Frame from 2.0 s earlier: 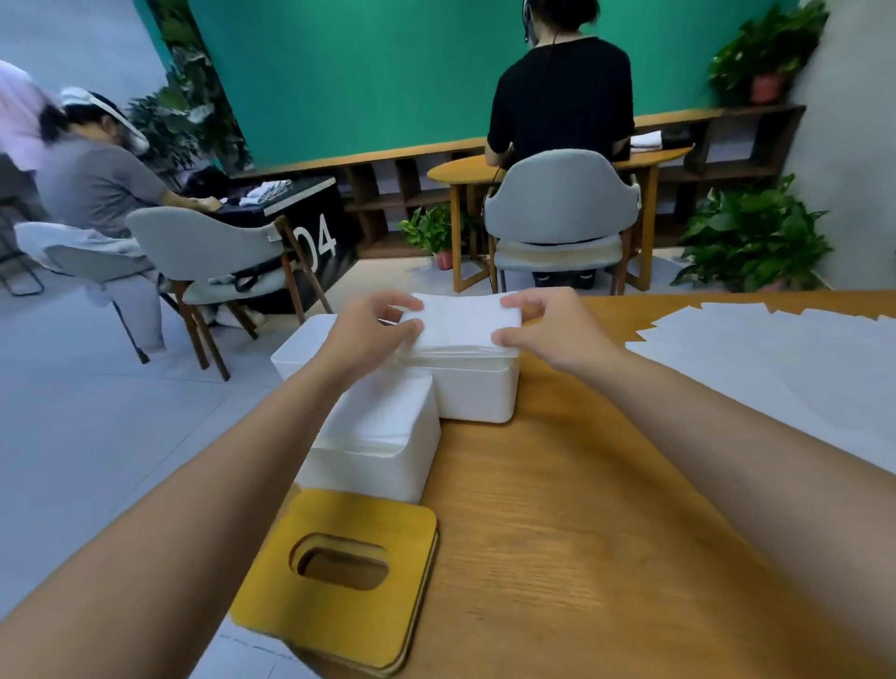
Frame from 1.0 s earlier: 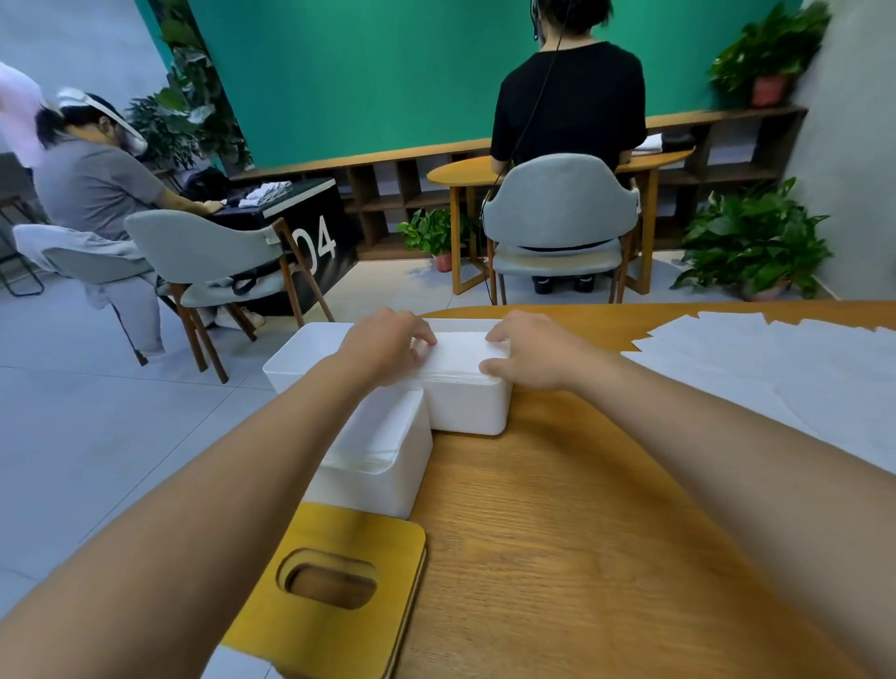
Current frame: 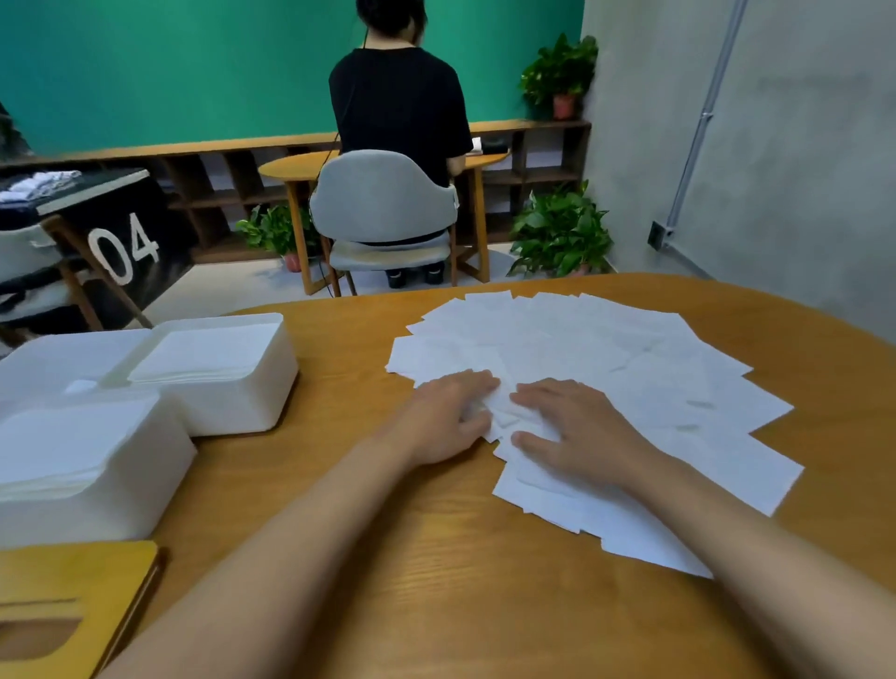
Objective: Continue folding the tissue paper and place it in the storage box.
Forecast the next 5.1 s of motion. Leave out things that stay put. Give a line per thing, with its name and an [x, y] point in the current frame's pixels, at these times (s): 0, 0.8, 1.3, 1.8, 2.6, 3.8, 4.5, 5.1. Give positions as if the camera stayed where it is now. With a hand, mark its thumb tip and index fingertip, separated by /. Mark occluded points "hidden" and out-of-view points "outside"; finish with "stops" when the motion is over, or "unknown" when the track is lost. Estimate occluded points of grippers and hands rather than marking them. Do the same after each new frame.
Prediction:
stack of white tissues: [501, 406] [436, 437] [426, 408] [421, 387] [474, 371] [470, 367] [431, 412] [420, 438]
left hand: [484, 410]/[494, 372] [404, 446]/[420, 427] [391, 396]/[407, 394] [388, 385]/[380, 362] [417, 443]/[419, 421] [394, 393]/[397, 385] [409, 405]/[415, 396] [426, 410]/[424, 383]
right hand: [511, 432]/[509, 393] [450, 456]/[452, 428] [445, 425]/[450, 404] [457, 400]/[462, 351] [499, 388]/[471, 360] [500, 383]/[474, 354] [436, 403]/[428, 401] [436, 422]/[432, 352]

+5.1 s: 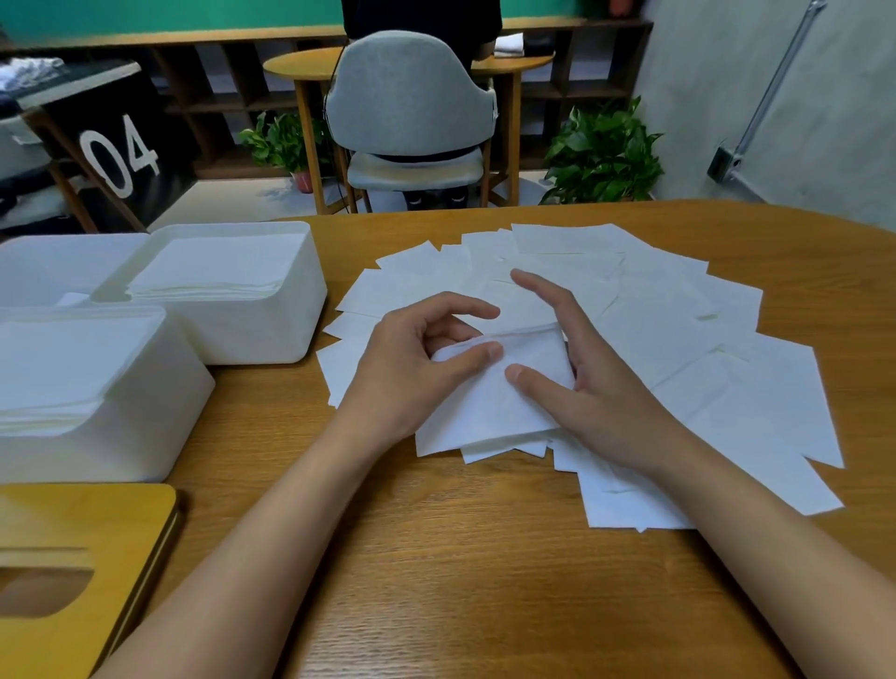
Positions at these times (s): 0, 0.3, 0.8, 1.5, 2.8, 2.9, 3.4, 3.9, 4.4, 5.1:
stack of white tissues: [493, 384] [504, 375] [565, 311] [596, 297] [534, 324] [523, 330] [518, 346] [530, 346] [575, 308] [572, 310]
left hand: [497, 349]/[495, 316] [488, 335]/[484, 309] [464, 344]/[463, 304] [496, 338]/[512, 329] [496, 312]/[479, 298] [496, 302]/[480, 288] [501, 321]/[484, 274] [495, 310]/[472, 266] [507, 356]/[498, 295] [505, 371]/[524, 365]
right hand: [511, 365]/[515, 276] [534, 345]/[546, 278] [599, 316]/[573, 284] [619, 310]/[591, 273] [548, 330]/[548, 304] [550, 332]/[542, 303] [540, 325]/[557, 254] [558, 328]/[533, 312] [605, 310]/[583, 290] [599, 313]/[575, 290]

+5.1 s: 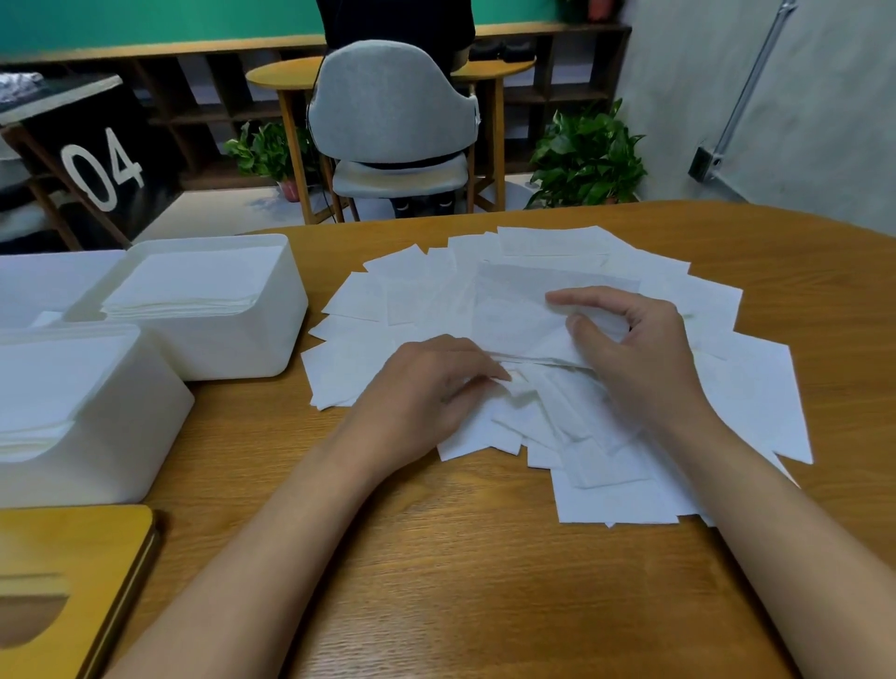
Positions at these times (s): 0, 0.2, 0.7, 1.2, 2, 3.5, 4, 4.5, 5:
stack of white tissues: [549, 315] [552, 309] [550, 311] [549, 314] [537, 305] [504, 336] [551, 314] [532, 318] [491, 364]
left hand: [485, 378]/[504, 371] [480, 350]/[494, 339] [463, 353]/[497, 351] [458, 370]/[475, 384] [431, 309]/[440, 293] [460, 327]/[440, 273] [476, 378]/[485, 356] [475, 348]/[480, 347] [470, 322]/[466, 303]
right hand: [576, 318]/[551, 295] [574, 311]/[554, 288] [569, 312]/[550, 294] [562, 315]/[544, 298] [576, 289]/[536, 294] [538, 329]/[532, 278] [584, 321]/[558, 292] [551, 310]/[535, 305] [511, 357]/[514, 276]

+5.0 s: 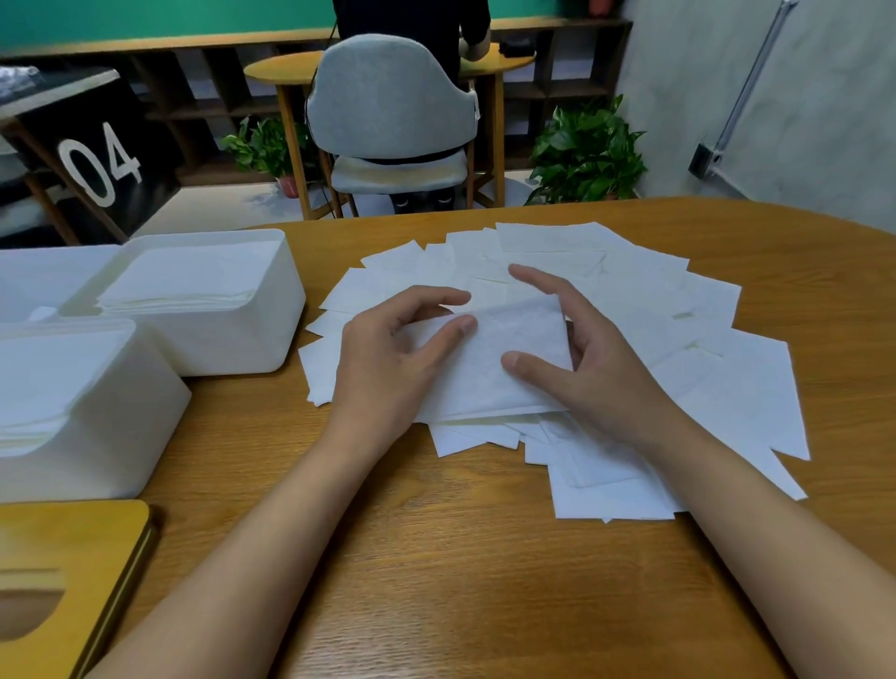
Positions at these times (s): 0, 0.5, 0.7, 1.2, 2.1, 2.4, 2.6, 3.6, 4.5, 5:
stack of white tissues: [489, 360] [489, 372] [494, 366] [522, 330] [546, 315] [550, 323] [523, 349] [498, 368] [528, 324] [539, 319]
left hand: [467, 318]/[463, 299] [475, 332]/[473, 313] [480, 327]/[467, 291] [475, 331]/[434, 273] [493, 354]/[505, 354] [458, 307]/[467, 297] [480, 316]/[462, 269] [481, 325]/[454, 269] [485, 344]/[452, 303] [512, 424]/[504, 405]
right hand: [509, 353]/[512, 271] [511, 346]/[523, 254] [518, 339]/[527, 253] [549, 335]/[526, 309] [561, 312]/[546, 293] [563, 293]/[532, 301] [520, 335]/[513, 331] [516, 346]/[522, 261] [558, 328]/[532, 305] [567, 322]/[541, 295]

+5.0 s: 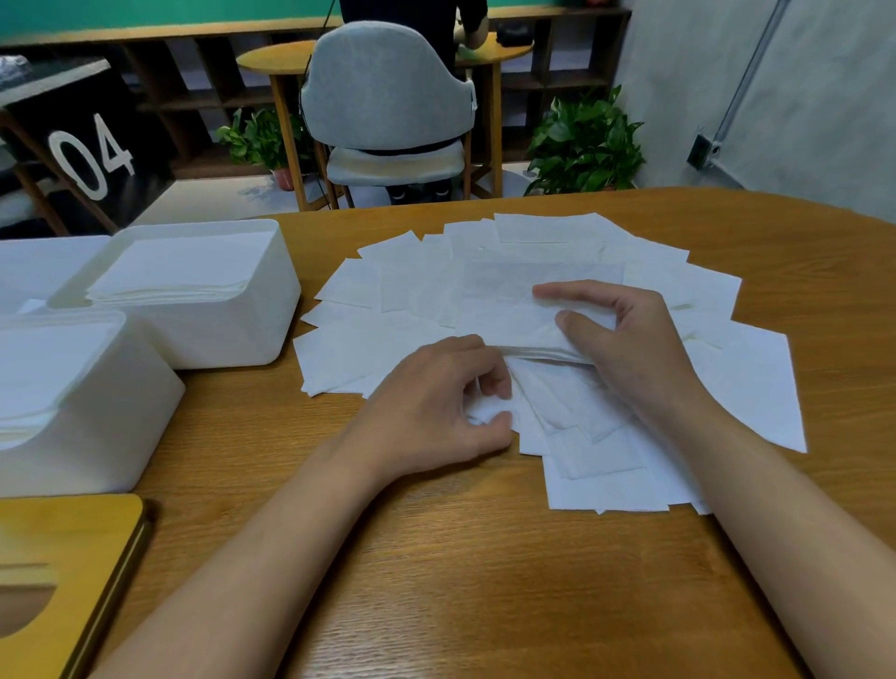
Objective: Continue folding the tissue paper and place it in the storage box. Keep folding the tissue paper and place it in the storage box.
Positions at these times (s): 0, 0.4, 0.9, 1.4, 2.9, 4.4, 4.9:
stack of white tissues: [538, 309] [539, 311] [512, 333] [497, 325] [447, 331] [207, 273] [211, 276]
left hand: [510, 416]/[503, 396] [489, 377]/[489, 390] [491, 329]/[499, 312] [464, 315]/[446, 270] [409, 315]/[424, 275] [139, 283]/[158, 250] [154, 279]/[175, 247]
right hand: [566, 313]/[539, 286] [563, 314]/[538, 287] [500, 357]/[498, 336] [533, 313]/[530, 279] [478, 333]/[463, 278] [211, 278]/[238, 244] [216, 276]/[239, 246]

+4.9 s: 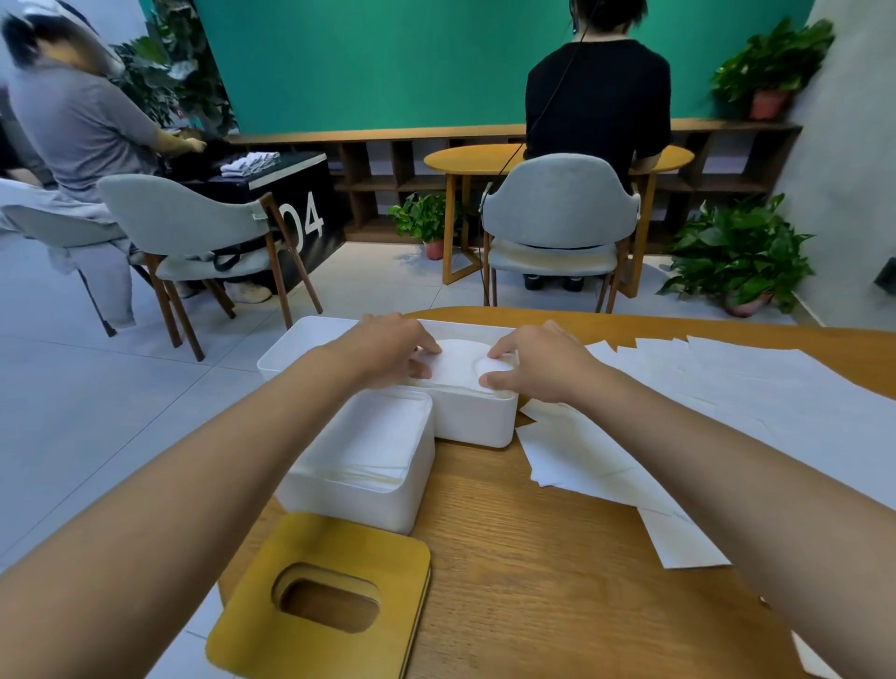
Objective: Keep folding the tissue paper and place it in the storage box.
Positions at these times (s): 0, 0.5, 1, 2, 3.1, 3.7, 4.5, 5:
stack of white tissues: [459, 365] [440, 350] stops
white tissue sheet: hidden hidden [695, 459] [732, 474] [732, 467] [759, 448] [752, 445] [840, 451]
white tissue sheet: hidden hidden hidden hidden hidden [756, 547] [745, 520] [749, 444]
left hand: [430, 365]/[441, 340] [578, 377]/[595, 364] [696, 495]/[676, 440] [719, 457]/[710, 452] [730, 465]/[725, 405] [761, 570]/[737, 526] [722, 473]/[726, 473] [716, 442]/[704, 400]
right hand: [479, 372]/[488, 346] [614, 394]/[610, 368] [720, 505]/[709, 450] [729, 499]/[727, 451] [766, 489]/[752, 472] [779, 467]/[764, 435] [755, 496]/[747, 444] [793, 454]/[801, 458]

